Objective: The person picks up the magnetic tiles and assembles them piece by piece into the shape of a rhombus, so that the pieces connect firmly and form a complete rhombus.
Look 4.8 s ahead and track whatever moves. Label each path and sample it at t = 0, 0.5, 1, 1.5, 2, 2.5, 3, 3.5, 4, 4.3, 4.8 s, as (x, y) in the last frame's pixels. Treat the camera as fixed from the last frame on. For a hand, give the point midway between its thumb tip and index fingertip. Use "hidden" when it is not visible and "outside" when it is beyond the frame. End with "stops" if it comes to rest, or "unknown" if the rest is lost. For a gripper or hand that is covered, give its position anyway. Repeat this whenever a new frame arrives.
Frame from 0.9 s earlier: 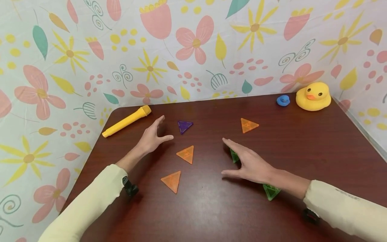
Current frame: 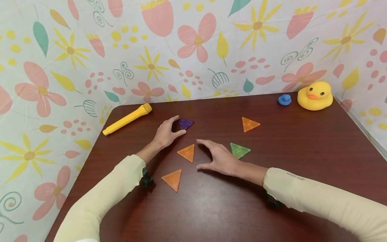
purple triangular magnetic tile: (185, 124) (185, 124) (185, 124) (185, 124) (185, 124) (185, 123) (184, 123) (183, 126) (181, 129) (183, 139) (184, 142)
left hand: (189, 123) (189, 124) (188, 123) (188, 123) (189, 124) (188, 121) (187, 122) (186, 122) (183, 127) (184, 137) (187, 142)

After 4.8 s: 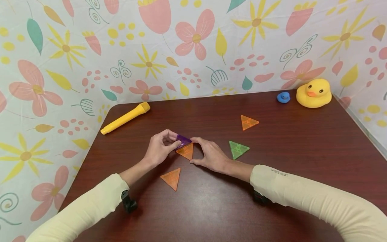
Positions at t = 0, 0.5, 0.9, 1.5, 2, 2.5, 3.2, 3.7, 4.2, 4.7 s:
left hand: (185, 140) (186, 142) (187, 142) (188, 142) (188, 142) (188, 143) (185, 144) (176, 147) (176, 168) (180, 177)

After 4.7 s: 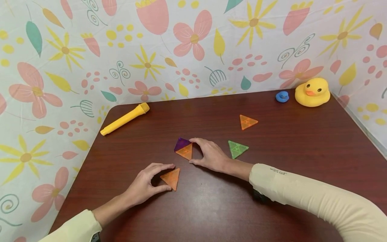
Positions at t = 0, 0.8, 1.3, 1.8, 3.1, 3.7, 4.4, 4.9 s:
orange triangular magnetic tile: (172, 178) (172, 178) (171, 178) (172, 178) (172, 176) (173, 177) (174, 175) (180, 155)
left hand: (179, 177) (182, 179) (183, 179) (184, 179) (179, 174) (177, 175) (176, 171) (182, 155)

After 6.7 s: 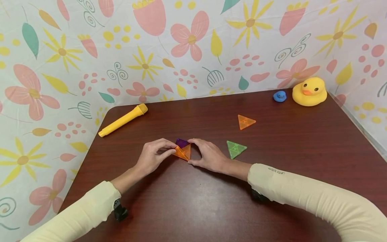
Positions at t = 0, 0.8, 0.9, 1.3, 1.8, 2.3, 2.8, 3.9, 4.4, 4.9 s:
left hand: (183, 150) (184, 149) (183, 149) (183, 149) (183, 150) (183, 148) (183, 148) (182, 128) (214, 124) (241, 145)

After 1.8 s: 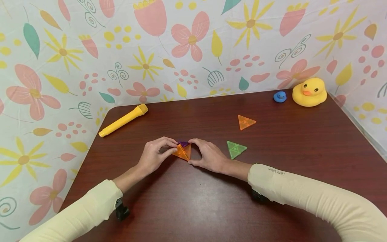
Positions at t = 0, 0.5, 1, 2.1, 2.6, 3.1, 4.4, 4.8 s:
left hand: (184, 150) (184, 148) (184, 148) (183, 129) (214, 124) (241, 145) (242, 151) (242, 151)
right hand: (194, 152) (194, 152) (194, 152) (230, 130) (256, 120) (252, 121) (248, 123) (248, 122)

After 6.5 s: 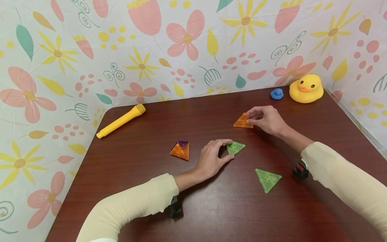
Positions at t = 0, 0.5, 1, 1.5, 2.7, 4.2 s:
orange triangular magnetic tile: (243, 122) (237, 131) (233, 136) (234, 136) stops
right hand: (253, 120) (248, 129) (243, 137) (245, 137) (244, 138) (266, 168)

